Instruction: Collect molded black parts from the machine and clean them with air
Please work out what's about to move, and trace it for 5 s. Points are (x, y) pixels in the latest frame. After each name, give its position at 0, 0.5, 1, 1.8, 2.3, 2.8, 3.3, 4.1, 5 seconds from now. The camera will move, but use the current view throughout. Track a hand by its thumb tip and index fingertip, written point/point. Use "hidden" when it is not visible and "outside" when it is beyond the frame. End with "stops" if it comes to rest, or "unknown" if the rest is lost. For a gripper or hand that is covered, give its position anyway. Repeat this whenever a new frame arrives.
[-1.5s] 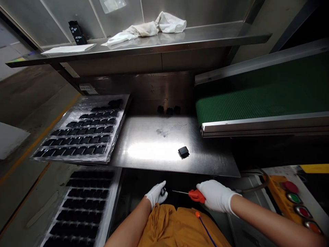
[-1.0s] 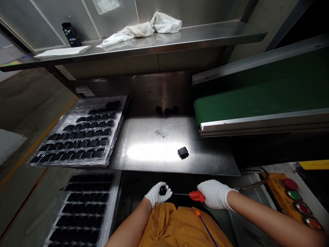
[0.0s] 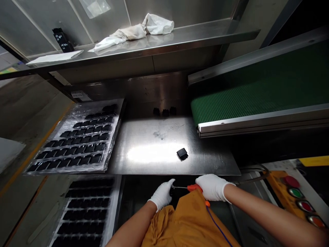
orange air blow gun: (195, 188) (195, 188) (191, 193) (190, 193) (191, 189) (197, 184) (194, 192) (254, 107) (247, 120)
black molded plastic part: (171, 191) (166, 187) (161, 189) (163, 190) (164, 191) (165, 188) (164, 187) (169, 179) (185, 179)
left hand: (171, 196)/(174, 182) (173, 191)/(170, 185) (162, 181)/(160, 182) (163, 178)/(162, 180) (166, 182)/(165, 182) (170, 188)/(167, 181) (166, 179)/(164, 180) (164, 172)/(170, 167) (181, 177)/(177, 160)
right hand: (199, 195)/(202, 193) (197, 195)/(201, 193) (194, 201)/(198, 197) (193, 198)/(197, 195) (196, 195)/(198, 191) (209, 191)/(204, 189) (207, 196)/(201, 193) (241, 113)/(242, 111) (190, 181)/(191, 189)

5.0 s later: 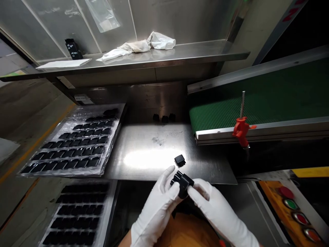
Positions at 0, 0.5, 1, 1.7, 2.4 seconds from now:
black molded plastic part: (182, 185) (177, 208) (179, 205) (180, 200) (182, 192)
left hand: (179, 183)/(175, 165) (169, 204)/(178, 188) (172, 202)/(181, 188) (167, 178)/(174, 180) (176, 194)/(188, 188)
right hand: (187, 187)/(188, 196) (185, 207)/(194, 232) (187, 204)/(193, 230) (182, 196)/(189, 215) (194, 200)/(188, 193)

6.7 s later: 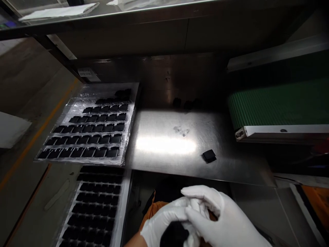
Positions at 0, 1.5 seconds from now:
black molded plastic part: (175, 235) outside
left hand: (201, 223)/(208, 222) outside
right hand: (188, 209)/(182, 196) outside

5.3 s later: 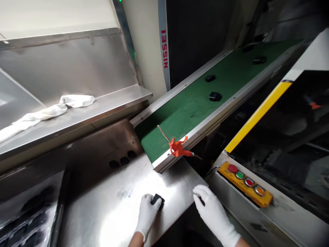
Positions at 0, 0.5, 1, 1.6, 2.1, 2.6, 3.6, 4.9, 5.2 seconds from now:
orange air blow gun: (178, 148) (173, 148) (204, 234) (204, 246) (201, 246) (202, 246) (199, 246) outside outside
black molded plastic part: (158, 202) (162, 229) outside outside outside outside outside outside outside
right hand: (197, 192)/(193, 189) (172, 151)/(174, 135) (208, 237)/(205, 233) outside/(211, 244) outside/(208, 244) (211, 246)/(206, 243) (208, 245)/(203, 243) outside/(202, 246) (200, 238)/(193, 236)

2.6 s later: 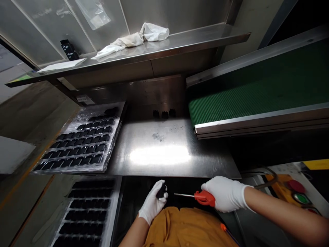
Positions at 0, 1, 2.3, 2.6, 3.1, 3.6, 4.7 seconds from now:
orange air blow gun: (205, 198) (202, 196) (202, 199) (201, 195) (202, 199) (201, 201) (190, 150)
black molded plastic part: (162, 191) (165, 189) (164, 184) (167, 185) (159, 183) hidden (184, 180)
left hand: (162, 183)/(163, 182) (164, 178)/(162, 182) (164, 176)/(160, 177) (164, 173)/(163, 177) (158, 173)/(157, 174) unknown
right hand: (216, 203)/(212, 199) (213, 200)/(209, 197) (212, 201)/(207, 198) (209, 193)/(202, 188) (211, 199)/(206, 197) (211, 199)/(204, 196) (193, 179)/(188, 170)

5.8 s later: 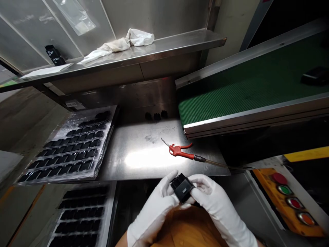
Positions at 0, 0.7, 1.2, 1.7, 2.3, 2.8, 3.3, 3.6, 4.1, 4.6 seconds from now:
black molded plastic part: (182, 188) (185, 187) (173, 190) (174, 195) (172, 196) (171, 202) (172, 201) (167, 187) (164, 193) (159, 186)
left hand: (184, 201)/(178, 172) (181, 192)/(185, 178) (174, 193)/(176, 171) (170, 211)/(176, 171) (178, 215)/(174, 168) (178, 211)/(172, 175) (185, 214)/(170, 174) (168, 189)/(172, 171) (158, 182)/(164, 180) (154, 177)/(159, 178)
right hand: (186, 188)/(187, 182) (198, 193)/(194, 184) (193, 200)/(187, 197) (185, 195)/(183, 192) (189, 209)/(181, 207) (196, 216)/(185, 215) (190, 219)/(181, 212) (186, 200)/(174, 197) (174, 201)/(174, 180) (166, 193)/(166, 175)

